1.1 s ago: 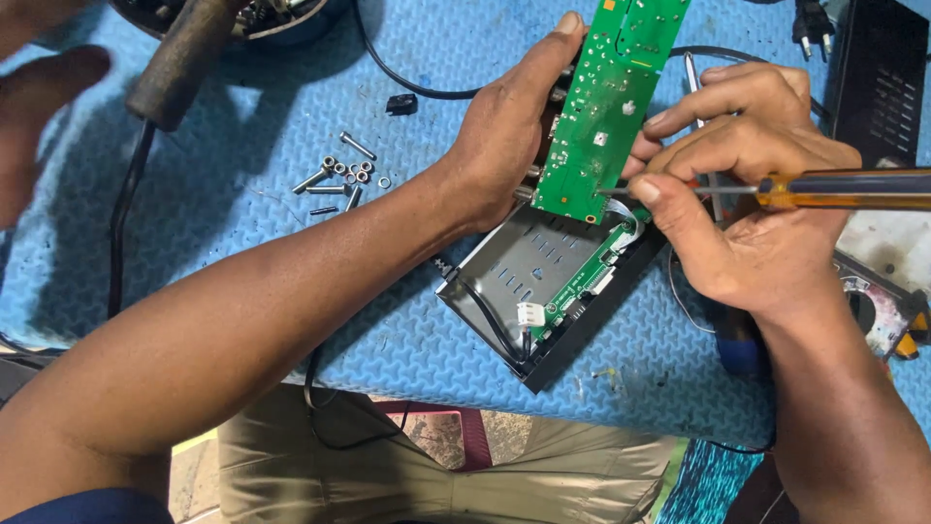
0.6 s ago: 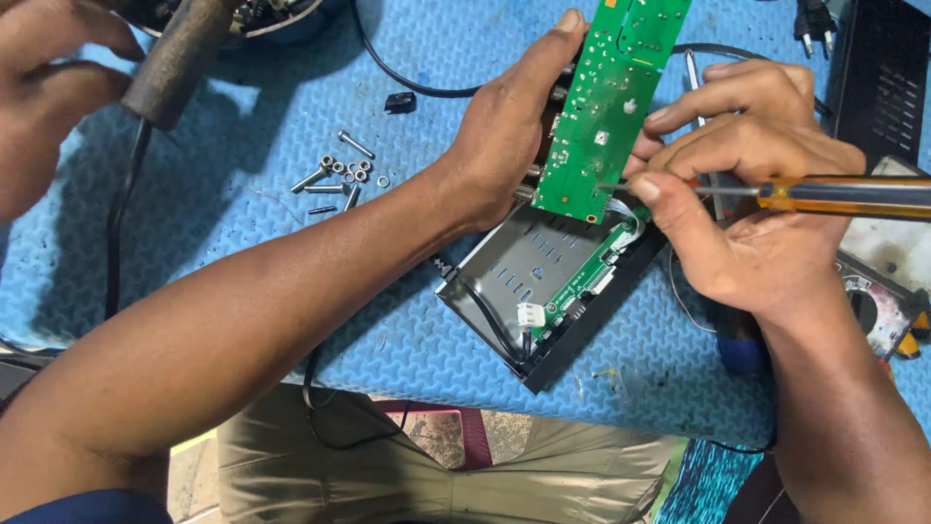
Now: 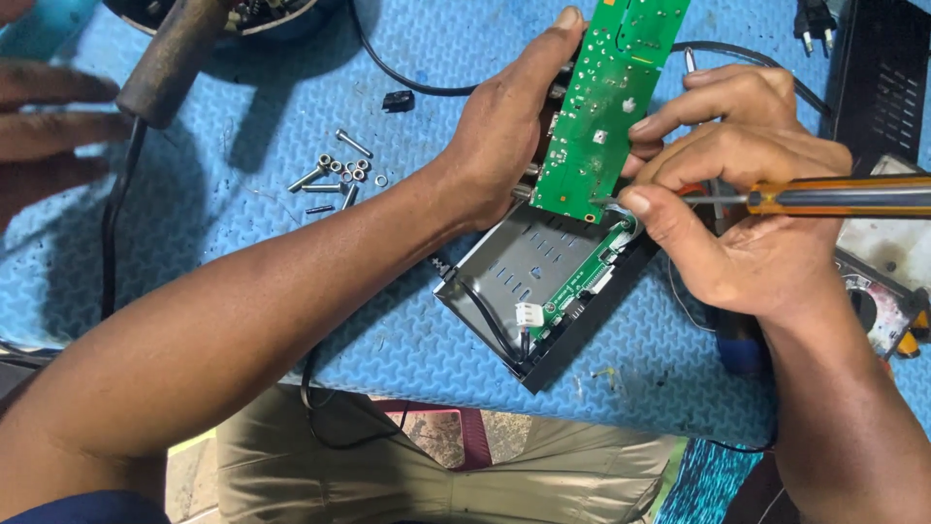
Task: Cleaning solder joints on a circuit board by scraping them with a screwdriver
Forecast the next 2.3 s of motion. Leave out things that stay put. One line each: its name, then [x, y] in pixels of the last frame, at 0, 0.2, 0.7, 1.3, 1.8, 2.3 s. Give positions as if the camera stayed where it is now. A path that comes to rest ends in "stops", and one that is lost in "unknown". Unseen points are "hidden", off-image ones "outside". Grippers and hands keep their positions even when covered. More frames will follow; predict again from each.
screwdriver with amber and black handle: [786, 198] [789, 195] [789, 198] [784, 207] [783, 217] [784, 221]

